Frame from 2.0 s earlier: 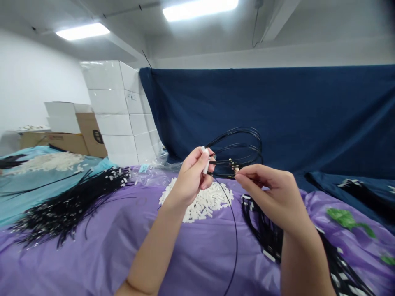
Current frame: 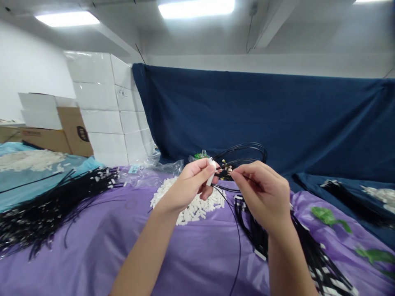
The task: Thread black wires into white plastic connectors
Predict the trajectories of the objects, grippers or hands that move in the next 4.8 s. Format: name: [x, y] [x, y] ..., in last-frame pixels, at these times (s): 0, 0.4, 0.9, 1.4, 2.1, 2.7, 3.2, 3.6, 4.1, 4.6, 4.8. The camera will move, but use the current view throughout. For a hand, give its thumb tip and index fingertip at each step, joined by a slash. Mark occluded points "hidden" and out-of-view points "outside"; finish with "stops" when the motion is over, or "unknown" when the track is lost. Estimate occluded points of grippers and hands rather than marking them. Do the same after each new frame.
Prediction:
black wire harness with white connectors: [225, 173] [225, 175] [226, 178] [228, 181] [226, 179] [223, 174] [215, 167] [207, 163] [215, 166] [225, 172] [226, 173]
left hand: [217, 164]/[216, 173] [218, 168]/[217, 178] [221, 169]/[219, 181] [225, 170]/[222, 183] [222, 167]/[220, 179] [213, 163]/[210, 173] [204, 158]/[207, 162] [198, 156]/[200, 159] [206, 159]/[206, 166] [218, 169]/[212, 180] [219, 170]/[215, 180]
right hand: [236, 174]/[235, 178] [236, 178]/[234, 181] [236, 180]/[233, 181] [232, 177]/[229, 179] [236, 179]/[233, 178] [250, 183]/[255, 179] [226, 192]/[222, 201] [238, 177]/[241, 174] [267, 179]/[274, 176] [232, 182]/[231, 186] [232, 183]/[231, 187]

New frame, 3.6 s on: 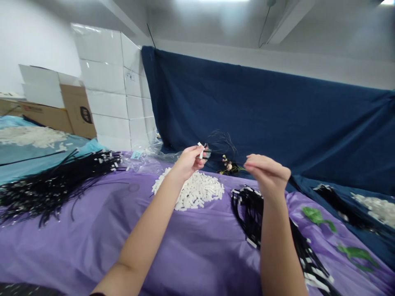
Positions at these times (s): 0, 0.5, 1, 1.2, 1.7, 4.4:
black wire harness with white connectors: [215, 154] [225, 156] [234, 163] [235, 163] [239, 163] hidden
left hand: [206, 147]/[207, 150] [215, 149]/[214, 156] [228, 159]/[222, 168] [229, 160]/[224, 169] [230, 164]/[228, 170] [110, 172]/[100, 167]
right hand: [244, 168]/[248, 166] [275, 171]/[282, 169] [240, 172]/[238, 176] [240, 172]/[238, 176] [242, 167]/[238, 177] [273, 185]/[275, 188]

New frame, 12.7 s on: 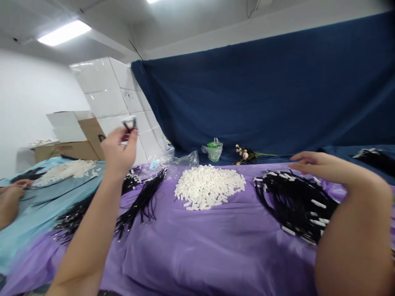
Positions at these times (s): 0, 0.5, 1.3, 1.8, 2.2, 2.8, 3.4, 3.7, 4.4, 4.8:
black wire set with white plug: [129, 136] [233, 156] [187, 169] [199, 177] [211, 176] [218, 186] [218, 191] [218, 190] [217, 194] [218, 194]
small white plastic connector: hidden hidden hidden hidden [227, 171] [231, 163] [226, 159] [223, 154] [225, 157] [226, 159]
left hand: [137, 132]/[136, 130] [243, 149]/[238, 161] [187, 160]/[188, 158] [201, 153]/[202, 155] [200, 150]/[203, 152] [214, 163]/[210, 166] [226, 157]/[222, 168] [223, 152]/[220, 163] [225, 155]/[220, 167] [225, 156]/[221, 169]
right hand: [289, 165]/[291, 162] [231, 159]/[239, 164] [232, 169]/[233, 166] [223, 183]/[224, 177] [225, 173]/[226, 169] [229, 167]/[227, 162] [229, 169]/[230, 154] [219, 181]/[220, 184] [218, 174]/[220, 185] [217, 176]/[220, 179]

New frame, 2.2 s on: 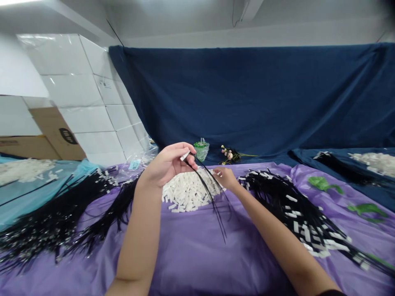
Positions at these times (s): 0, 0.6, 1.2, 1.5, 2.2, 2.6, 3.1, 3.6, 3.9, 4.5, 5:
black wire set with white plug: [202, 177] [209, 187] [209, 192] [209, 191] [209, 195] [210, 195] [208, 196] [208, 196] [208, 197] [203, 192] [208, 191]
small white plastic connector: [214, 172] [223, 163] [217, 160] [215, 154] [217, 157] [218, 159] [218, 162] [219, 161] [218, 161] [209, 153] [213, 154]
left hand: [191, 149]/[194, 152] [205, 163]/[201, 166] [218, 157]/[212, 168] [215, 152]/[211, 164] [218, 155]/[212, 168] [218, 156]/[213, 169] [220, 159]/[214, 172] [220, 160]/[213, 171] [219, 159]/[212, 171] [209, 151]/[205, 163] [213, 153]/[212, 162]
right hand: [212, 173]/[213, 170] [221, 167]/[218, 162] [221, 170]/[221, 154] [210, 181]/[211, 185] [210, 174]/[211, 185] [209, 176]/[211, 180] [208, 176]/[212, 183] [205, 181]/[212, 187] [206, 179]/[211, 188] [285, 142]/[273, 146] [244, 163]/[237, 160]

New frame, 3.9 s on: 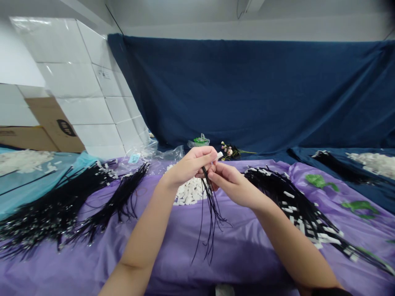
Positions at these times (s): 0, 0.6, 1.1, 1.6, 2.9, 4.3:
small white plastic connector: [219, 155] [210, 147] [215, 147] [222, 154] [221, 156] [210, 146]
left hand: [221, 153]/[213, 165] [211, 145]/[206, 157] [214, 146]/[214, 156] [222, 151]/[218, 165] [226, 156]/[219, 168] [213, 142]/[210, 153]
right hand: [207, 173]/[212, 181] [288, 136]/[275, 140] [245, 156]/[239, 154] [230, 160]/[228, 161] [232, 161]/[234, 152] [230, 164]/[225, 165]

